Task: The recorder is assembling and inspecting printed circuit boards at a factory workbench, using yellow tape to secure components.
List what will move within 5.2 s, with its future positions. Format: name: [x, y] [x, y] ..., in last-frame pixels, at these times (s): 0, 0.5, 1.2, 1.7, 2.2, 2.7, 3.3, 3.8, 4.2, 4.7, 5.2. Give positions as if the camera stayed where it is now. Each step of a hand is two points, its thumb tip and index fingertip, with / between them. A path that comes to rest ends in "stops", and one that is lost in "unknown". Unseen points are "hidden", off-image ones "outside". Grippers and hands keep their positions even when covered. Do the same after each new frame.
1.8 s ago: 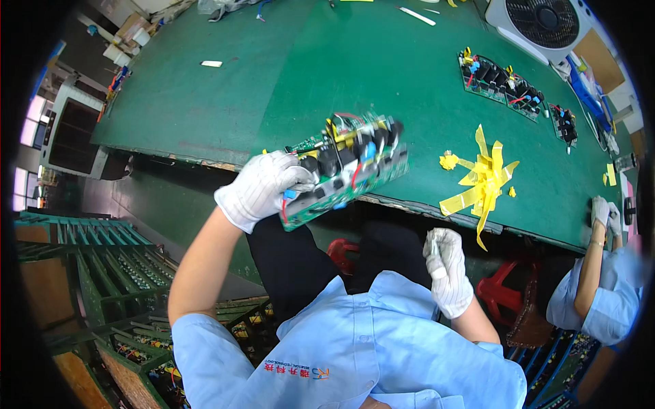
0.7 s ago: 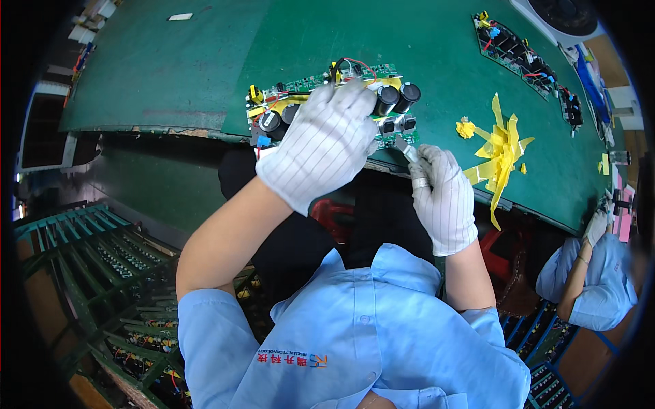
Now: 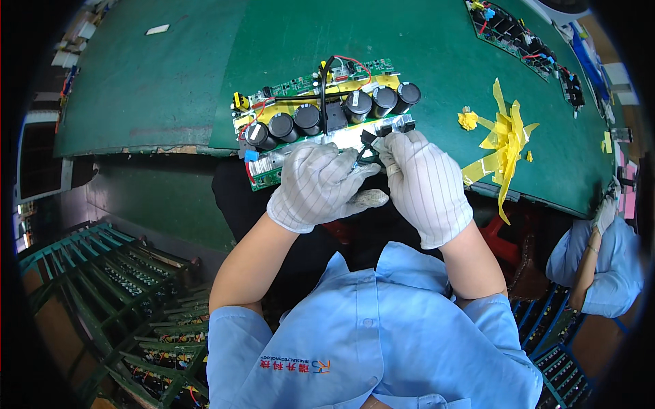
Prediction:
green circuit board with black capacitors: [375, 104] [369, 106] [369, 106] [369, 105] [365, 105] stops
white-handled utility knife: [382, 146] [380, 142] [380, 143] [378, 140] hidden hidden [371, 138] [365, 135] [374, 137] hidden hidden
left hand: [382, 194]/[368, 170] [371, 204]/[357, 183] [365, 197]/[356, 185] [370, 199]/[354, 188] [360, 191]/[356, 184] [375, 198]/[351, 188] [367, 195]/[356, 185] [374, 195]/[355, 188] [380, 197]/[358, 187] [380, 196]/[355, 188] [375, 200]/[361, 184]
right hand: [392, 159]/[394, 151] [391, 152]/[391, 143] [395, 152]/[386, 139] [393, 152]/[383, 127] [386, 160]/[370, 127] [385, 157]/[370, 124] [388, 154]/[371, 120] [393, 158]/[371, 123] [397, 157]/[380, 127] [392, 153]/[370, 123] [394, 156]/[370, 123]

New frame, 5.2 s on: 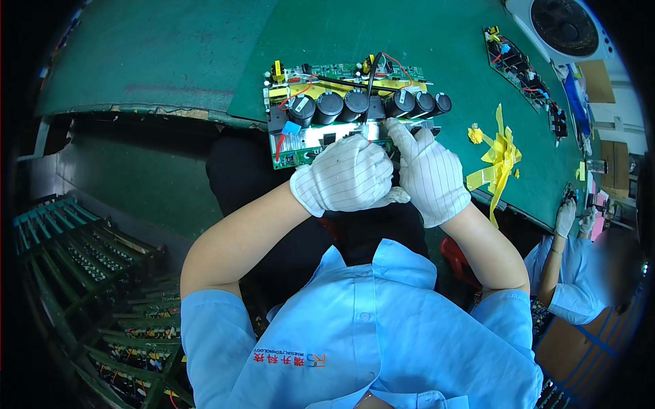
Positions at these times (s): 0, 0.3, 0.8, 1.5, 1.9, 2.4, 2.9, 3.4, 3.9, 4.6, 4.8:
white-handled utility knife: hidden hidden hidden [477, 191] [404, 144] [395, 136] stops
left hand: [389, 195]/[379, 178] [390, 194]/[379, 178] [390, 199]/[378, 183] [381, 185]/[392, 172] [386, 183]/[389, 176] [388, 189]/[391, 166] [388, 188]/[391, 164] [389, 186]/[391, 165] [389, 186]/[389, 167] [390, 185]/[387, 173] [390, 185]/[389, 175]
right hand: [408, 157]/[392, 123] [408, 158]/[392, 119] [518, 158]/[524, 129] [473, 197]/[478, 185] [417, 155]/[412, 141] [406, 146]/[404, 138] stops

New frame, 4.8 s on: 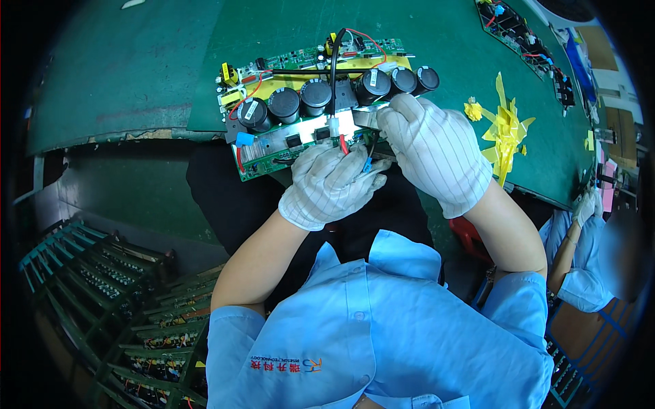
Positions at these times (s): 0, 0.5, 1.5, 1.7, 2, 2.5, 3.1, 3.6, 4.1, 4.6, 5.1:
right hand: [393, 137]/[385, 122] [394, 138]/[387, 124] [395, 136]/[387, 123] [394, 136]/[382, 121] [393, 135]/[386, 124] [392, 136]/[379, 121] [401, 136]/[384, 117] [393, 135]/[388, 126] [393, 136]/[390, 126] [387, 150]/[384, 128] [389, 146]/[387, 129]

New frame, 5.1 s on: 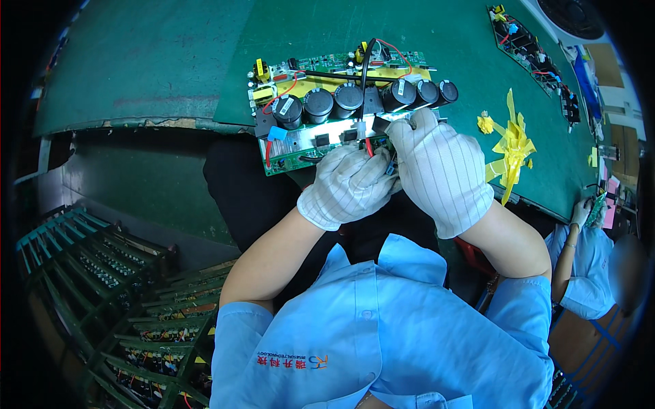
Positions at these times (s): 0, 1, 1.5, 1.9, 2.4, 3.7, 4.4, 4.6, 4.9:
white-handled utility knife: [385, 126] [397, 132] [405, 118] [397, 121] [398, 119] [436, 121] [393, 120] stops
left hand: [390, 181]/[386, 173] [393, 181]/[392, 174] [397, 183]/[397, 167] [400, 186]/[401, 171] [401, 187]/[397, 165] [395, 181]/[397, 169] [391, 180]/[392, 168] stops
right hand: [407, 152]/[407, 136] [417, 146]/[415, 133] [426, 127]/[424, 119] [422, 135]/[417, 123] [421, 135]/[414, 124] [456, 139]/[445, 118] [415, 139]/[414, 129] stops

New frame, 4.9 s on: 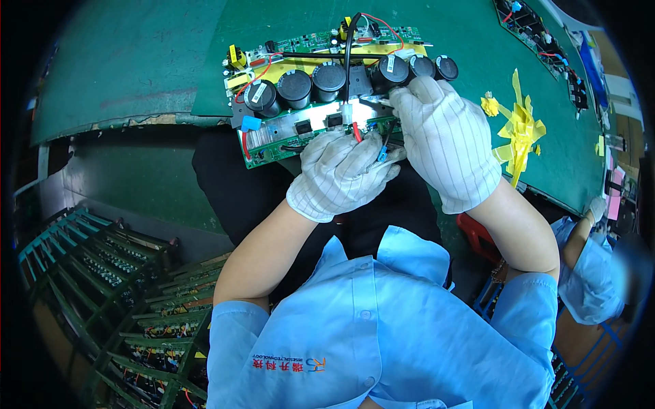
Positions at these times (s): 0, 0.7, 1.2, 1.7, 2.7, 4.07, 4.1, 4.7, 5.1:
green circuit board with black capacitors: [287, 97] [285, 97] [282, 96] [305, 74] [297, 25] [266, 23] [266, 24] [264, 23] [262, 32]
green circuit board with black capacitors: [402, 73] [402, 72] [397, 73] [413, 75] [400, 8] [332, 14] [332, 15] [321, 14] [329, 17]
white-handled utility knife: [384, 101] [376, 107] [387, 105] [409, 76] [439, 38] [461, 56] stops
left hand: [387, 168]/[385, 151] [386, 168]/[384, 154] [382, 168]/[383, 154] [332, 152]/[318, 114] [269, 63]/outside outside/[239, 2] outside/[239, 2] outside/[236, 8] [274, 28]/outside
right hand: [409, 119]/[407, 110] [403, 119]/[401, 108] [413, 121]/[410, 111] [561, 152]/[562, 134] [450, 52]/[450, 43] outside outside outside [360, 5]/outside

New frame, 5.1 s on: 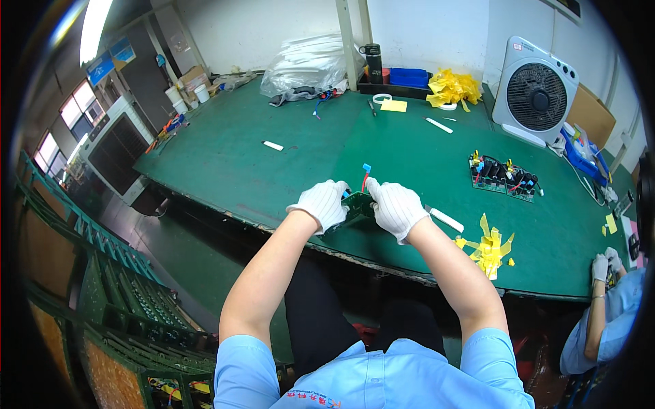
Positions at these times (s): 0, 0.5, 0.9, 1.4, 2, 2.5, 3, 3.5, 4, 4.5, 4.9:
green circuit board with black capacitors: [341, 210] [355, 169] [369, 180] [298, 151] [339, 175] stops
green circuit board with black capacitors: [367, 207] [397, 175] [413, 184] [450, 163] [385, 234] [385, 237] [387, 256] [396, 244] [381, 243] [382, 249] [383, 256]
white-handled utility knife: [445, 219] [445, 219] [445, 219] [445, 219] [445, 219] [445, 219] [445, 219] [433, 215] [424, 210] [419, 257] [400, 262]
left hand: [346, 209]/[341, 191] [361, 188]/[343, 166] [378, 208]/[360, 190] [302, 174]/[309, 165] [349, 186]/[355, 172] [389, 204]/[388, 192] [400, 233]/[396, 229] [392, 240]/[395, 229] [371, 243]/[379, 240] [410, 218]/[402, 217] [402, 219]/[401, 217]
right hand: [380, 201]/[376, 186] [376, 204]/[396, 168] [381, 222]/[416, 198] [448, 178]/[461, 147] [377, 275]/[371, 239] [373, 270]/[369, 239] [414, 258]/[412, 251] [443, 224]/[442, 220] [435, 216]/[432, 212] [419, 262]/[424, 254] [411, 280]/[404, 260]

